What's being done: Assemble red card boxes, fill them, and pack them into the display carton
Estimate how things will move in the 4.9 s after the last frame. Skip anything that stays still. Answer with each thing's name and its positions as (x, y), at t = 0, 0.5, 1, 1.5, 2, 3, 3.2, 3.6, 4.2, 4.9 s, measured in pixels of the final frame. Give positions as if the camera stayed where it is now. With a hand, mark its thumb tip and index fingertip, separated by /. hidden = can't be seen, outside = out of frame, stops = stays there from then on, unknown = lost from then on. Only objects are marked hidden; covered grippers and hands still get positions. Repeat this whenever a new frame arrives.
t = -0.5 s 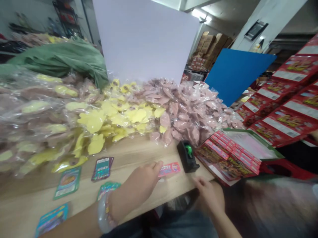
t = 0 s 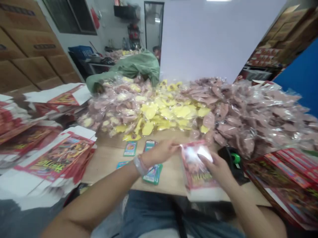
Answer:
red card box: (199, 169) (193, 167) (193, 167) (194, 166) (187, 164) (146, 146) (142, 143) (169, 152) (196, 204) (199, 227)
trading cards with bagged toy: hidden hidden (151, 167) (182, 144) (211, 123) (146, 111) (153, 107) hidden hidden hidden
left hand: (178, 149)/(180, 147) (118, 188)/(130, 181) (123, 181)/(129, 172) (221, 191)/(226, 178) (197, 173)/(202, 152) (148, 146)/(143, 127) (150, 144)/(141, 126) (179, 160)/(172, 133) (203, 207)/(189, 172) (197, 218)/(179, 174)
right hand: (207, 161)/(206, 159) (149, 185)/(145, 176) (154, 176)/(150, 173) unknown

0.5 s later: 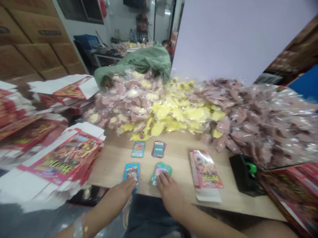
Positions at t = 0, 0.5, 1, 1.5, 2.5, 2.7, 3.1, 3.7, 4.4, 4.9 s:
red card box: (205, 173) (205, 173) (206, 172) (197, 169) (154, 147) (150, 144) (181, 156) (211, 215) outside outside
trading cards with bagged toy: hidden (163, 172) (198, 150) (231, 129) (159, 111) (170, 107) hidden hidden hidden hidden
left hand: (127, 193)/(139, 185) (134, 186)/(140, 176) (248, 209)/(251, 193) (215, 183)/(218, 159) (161, 150)/(156, 129) (163, 148)/(154, 127) (197, 169)/(191, 138) (236, 230)/(209, 184) (218, 235)/(194, 182) outside/(200, 185)
right hand: (159, 190)/(154, 179) (167, 183)/(163, 178) unknown

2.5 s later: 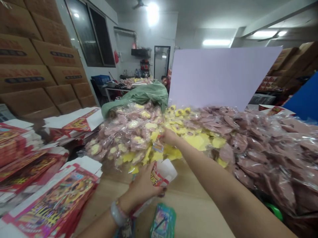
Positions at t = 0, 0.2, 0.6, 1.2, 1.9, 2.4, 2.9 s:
red card box: (155, 181) (151, 178) (184, 196) outside outside outside (234, 226)
trading cards with bagged toy: (158, 143) (167, 141) hidden hidden hidden hidden hidden
left hand: (161, 189)/(155, 162) (163, 187)/(153, 161) (203, 219)/(191, 177) outside outside outside outside/(264, 230)
right hand: (161, 139)/(161, 139) (172, 141)/(171, 143) (206, 201)/(197, 191) outside outside outside outside

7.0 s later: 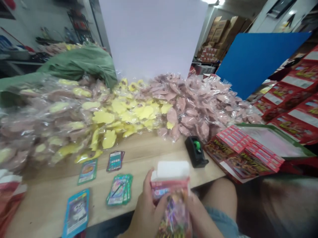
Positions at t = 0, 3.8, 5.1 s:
red card box: (172, 202) (160, 165) (159, 156)
left hand: (167, 194)/(157, 174) outside/(59, 221) (167, 174)/(176, 169)
right hand: (185, 189)/(171, 187) (121, 204)/(115, 191) unknown

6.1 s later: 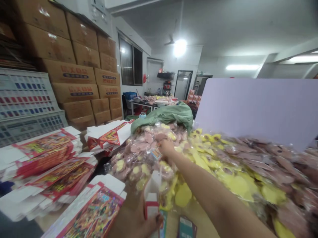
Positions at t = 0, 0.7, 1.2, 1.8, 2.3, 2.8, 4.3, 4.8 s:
red card box: hidden (193, 200) (184, 203) outside outside outside outside hidden
trading cards with bagged toy: (156, 152) (197, 118) (228, 200) outside outside hidden hidden hidden
right hand: (159, 141)/(160, 140) (199, 120)/(194, 121) (239, 196)/(243, 204) outside outside unknown

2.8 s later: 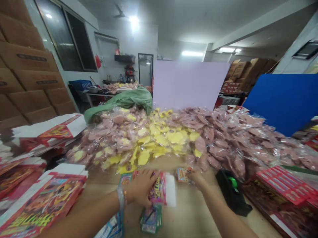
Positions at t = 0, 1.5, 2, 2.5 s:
red card box: (155, 188) (184, 191) (199, 216) outside
left hand: (150, 207)/(161, 173) (170, 193)/(171, 175) unknown

